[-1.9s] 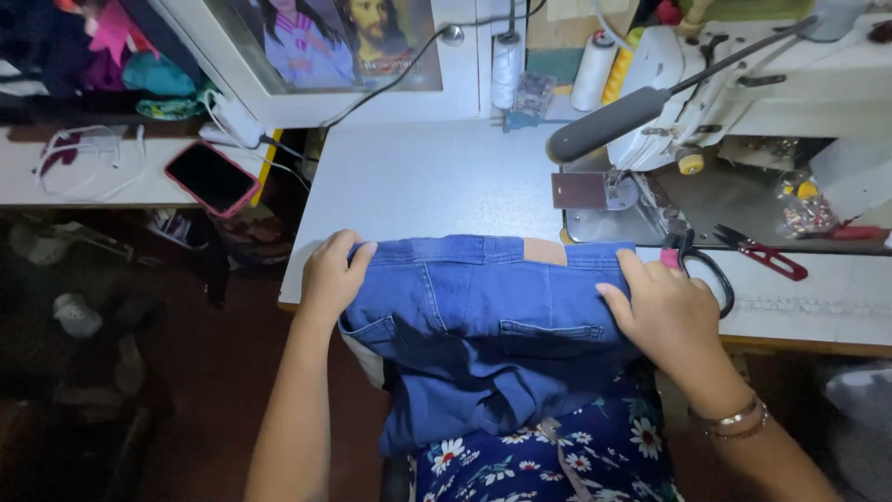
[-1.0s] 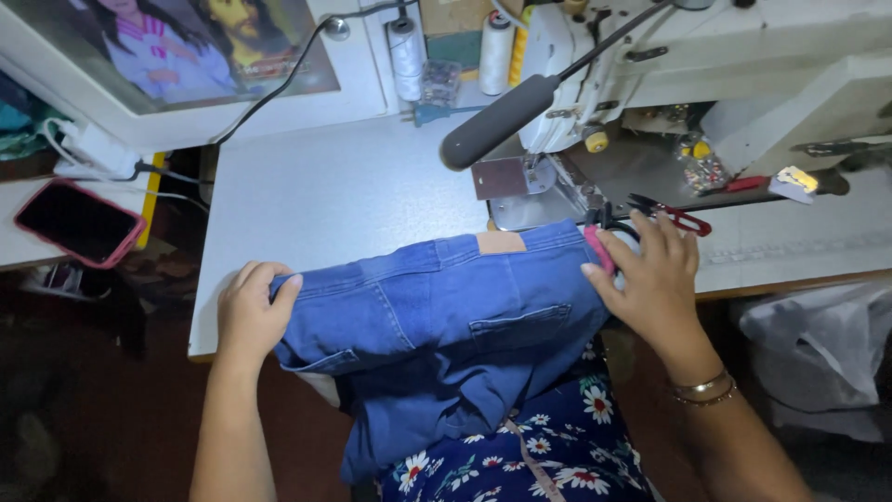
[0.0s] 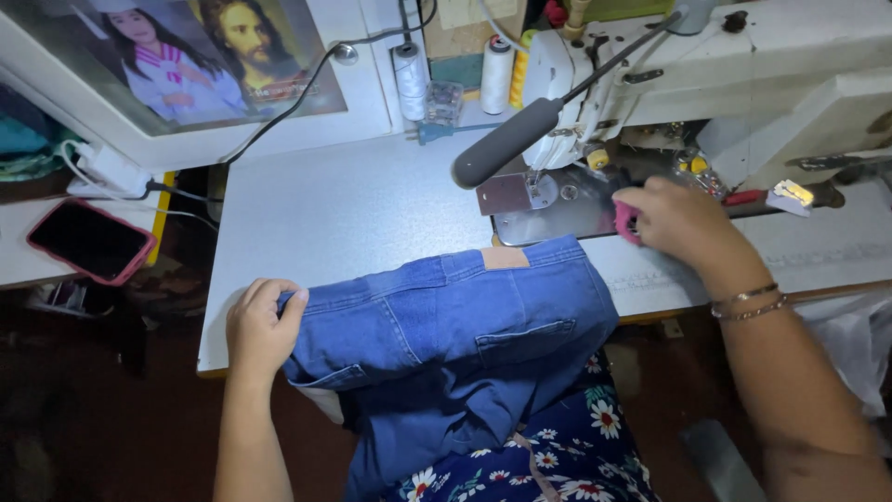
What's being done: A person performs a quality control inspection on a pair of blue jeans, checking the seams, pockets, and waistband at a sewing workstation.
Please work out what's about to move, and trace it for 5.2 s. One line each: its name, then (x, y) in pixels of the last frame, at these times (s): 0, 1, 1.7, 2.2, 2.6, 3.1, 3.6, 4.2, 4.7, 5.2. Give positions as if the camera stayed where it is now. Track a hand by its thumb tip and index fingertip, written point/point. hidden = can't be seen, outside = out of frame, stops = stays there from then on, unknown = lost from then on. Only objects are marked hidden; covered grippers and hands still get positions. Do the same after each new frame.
blue denim jeans: (443, 356) (441, 355) (425, 353) (417, 352) (434, 355) (444, 363) (487, 353) (576, 404) (539, 422) (517, 383)
black scissors with pink-wrapped handle: (631, 212) (643, 194) stops
left hand: (299, 294)/(299, 299) (296, 287)/(292, 292) (284, 290)/(278, 290) (286, 293)/(276, 297) (289, 296)/(284, 298) (290, 291)/(286, 294) (338, 366)/(340, 371) (414, 428)/(411, 430) outside (351, 364)/(343, 352)
right hand: (645, 216)/(621, 218) (515, 322)/(522, 326) outside/(888, 269) (886, 328)/(881, 326) (808, 291)/(805, 283) (546, 271)/(576, 270) (650, 247)/(636, 246) unknown

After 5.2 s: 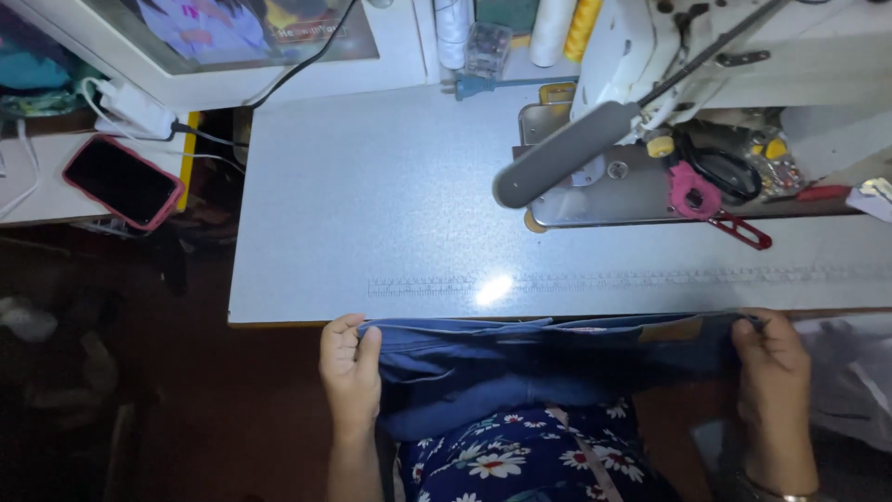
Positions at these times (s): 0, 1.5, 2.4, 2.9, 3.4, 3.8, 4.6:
blue denim jeans: (537, 367) (532, 335) (535, 332) (537, 311) (550, 316) (526, 334) (462, 322)
left hand: (373, 331)/(364, 318) (423, 308)/(393, 305) (491, 304)/(431, 255) (481, 301)/(430, 257) (461, 291)/(431, 251) (469, 299)/(428, 251) (397, 222)/(359, 191)
right hand: (739, 325)/(736, 309) (696, 284)/(693, 286) (720, 287)/(704, 273) (716, 304)/(718, 301) (712, 291)/(711, 288) (698, 276)/(698, 270) (441, 294)/(434, 246)

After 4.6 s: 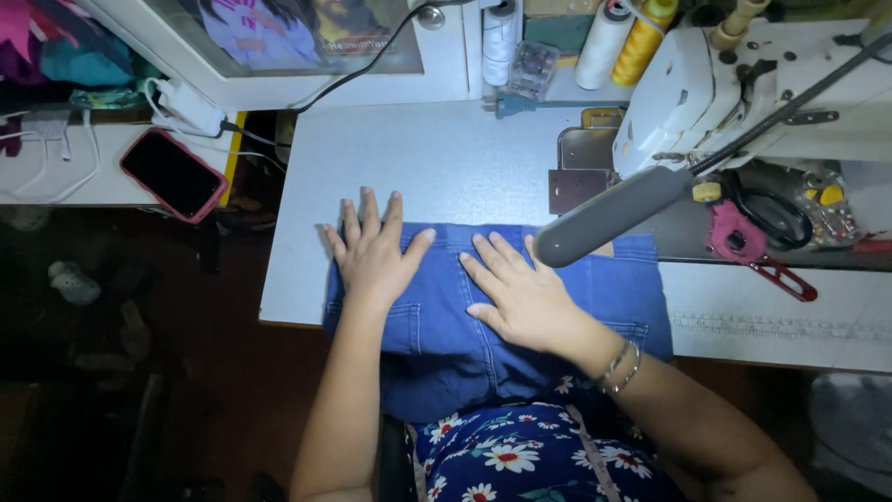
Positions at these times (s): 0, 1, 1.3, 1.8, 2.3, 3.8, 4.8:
blue denim jeans: (488, 335) (454, 292) (446, 277) (431, 274) (431, 311) (457, 325) (470, 303)
left hand: (433, 230)/(398, 196) (393, 253)/(366, 210) (396, 229)/(372, 186) (385, 197)/(356, 159) (439, 393)/(455, 398) (452, 383)/(455, 356) (492, 300)/(485, 249)
right hand: (470, 305)/(466, 257) (444, 207)/(436, 178) (451, 225)/(443, 181) (444, 280)/(426, 215) (445, 274)/(424, 209) (467, 349)/(447, 301) (512, 319)/(508, 259)

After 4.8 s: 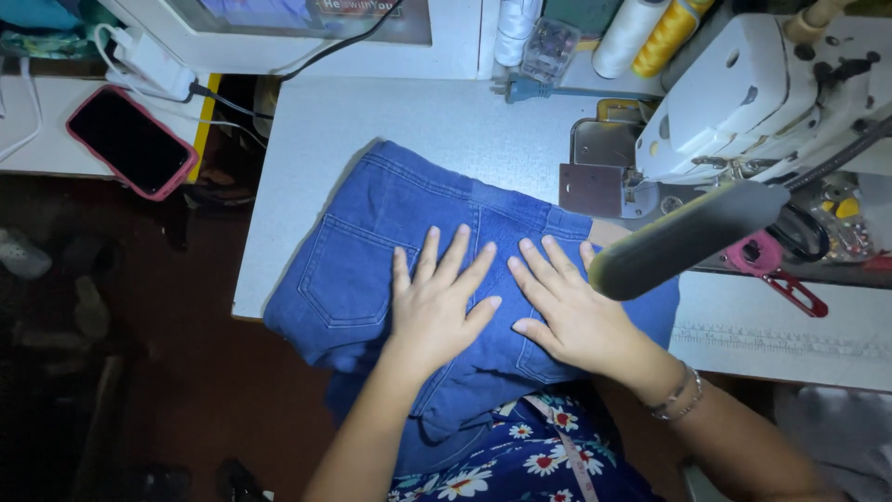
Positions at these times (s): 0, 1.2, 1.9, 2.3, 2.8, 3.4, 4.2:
left hand: (496, 304)/(491, 249) (491, 277)/(493, 279) (444, 270)/(443, 272) (490, 294)/(481, 274) (493, 296)/(482, 290) stops
right hand: (516, 326)/(515, 261) (526, 315)/(523, 262) (539, 253)/(546, 251) (513, 276)/(503, 255) (506, 275)/(506, 265) (503, 274)/(504, 267) (497, 280)/(499, 274)

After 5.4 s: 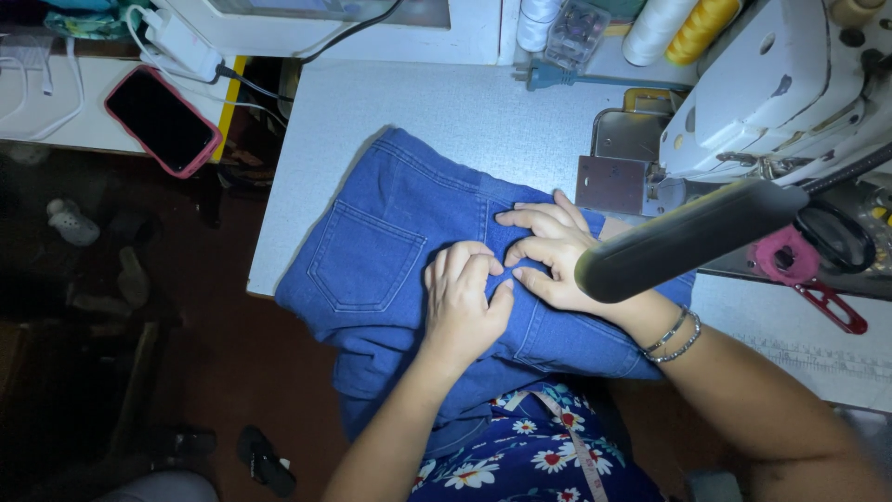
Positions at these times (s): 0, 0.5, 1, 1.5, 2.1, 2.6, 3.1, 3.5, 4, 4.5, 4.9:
blue denim jeans: (479, 298) (478, 297) (478, 298) (473, 295) (470, 294) (470, 304) (467, 306) (468, 313) (467, 313) (479, 325) (479, 312)
left hand: (507, 286)/(496, 278) (506, 286)/(495, 280) (500, 284)/(491, 276) (483, 280)/(458, 227) (463, 264)/(453, 233) (488, 281)/(460, 253) (466, 261)/(465, 253) (462, 205)/(436, 153) (458, 202)/(458, 168) (477, 239)/(481, 209) (495, 208)/(482, 188)
right hand: (515, 271)/(511, 263) (511, 270)/(513, 265) (510, 270)/(510, 260) (502, 278)/(500, 222) (509, 258)/(503, 204) (507, 251)/(510, 216) (489, 248)/(500, 234) (515, 233)/(522, 194) (519, 227)/(537, 185) (562, 219)/(567, 211) (549, 180)/(558, 154)

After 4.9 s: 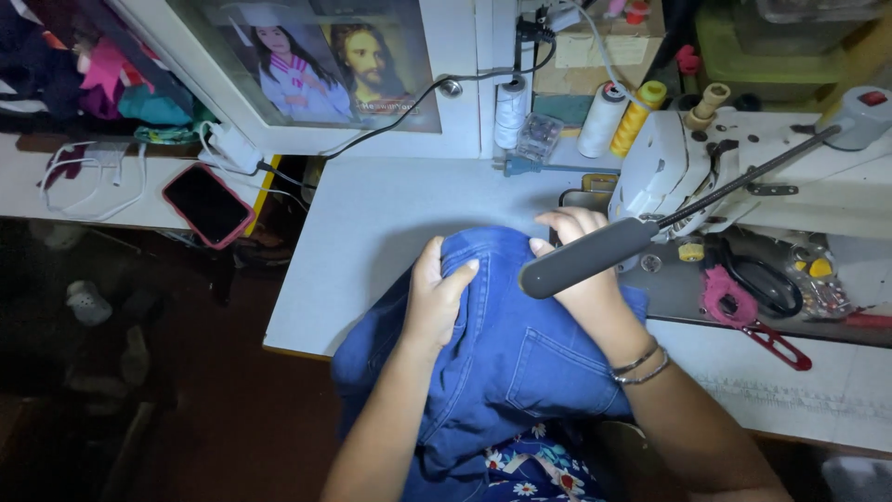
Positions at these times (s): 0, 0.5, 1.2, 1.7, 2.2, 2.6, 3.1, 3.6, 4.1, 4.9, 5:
left hand: (481, 263)/(470, 248) (494, 276)/(472, 276) (493, 286)/(479, 285) (474, 270)/(462, 252) (484, 298)/(457, 236) (488, 303)/(467, 243) (490, 302)/(468, 245) (490, 300)/(469, 246) (468, 278)/(443, 238) stops
right hand: (526, 244)/(531, 223) (509, 275)/(505, 273) (513, 273)/(513, 283) (513, 290)/(506, 302) (503, 286)/(503, 298) (502, 292)/(507, 303) (502, 284)/(509, 300) (506, 287)/(512, 299) (493, 312)/(502, 325) (484, 311)/(490, 323) (487, 309)/(492, 320)

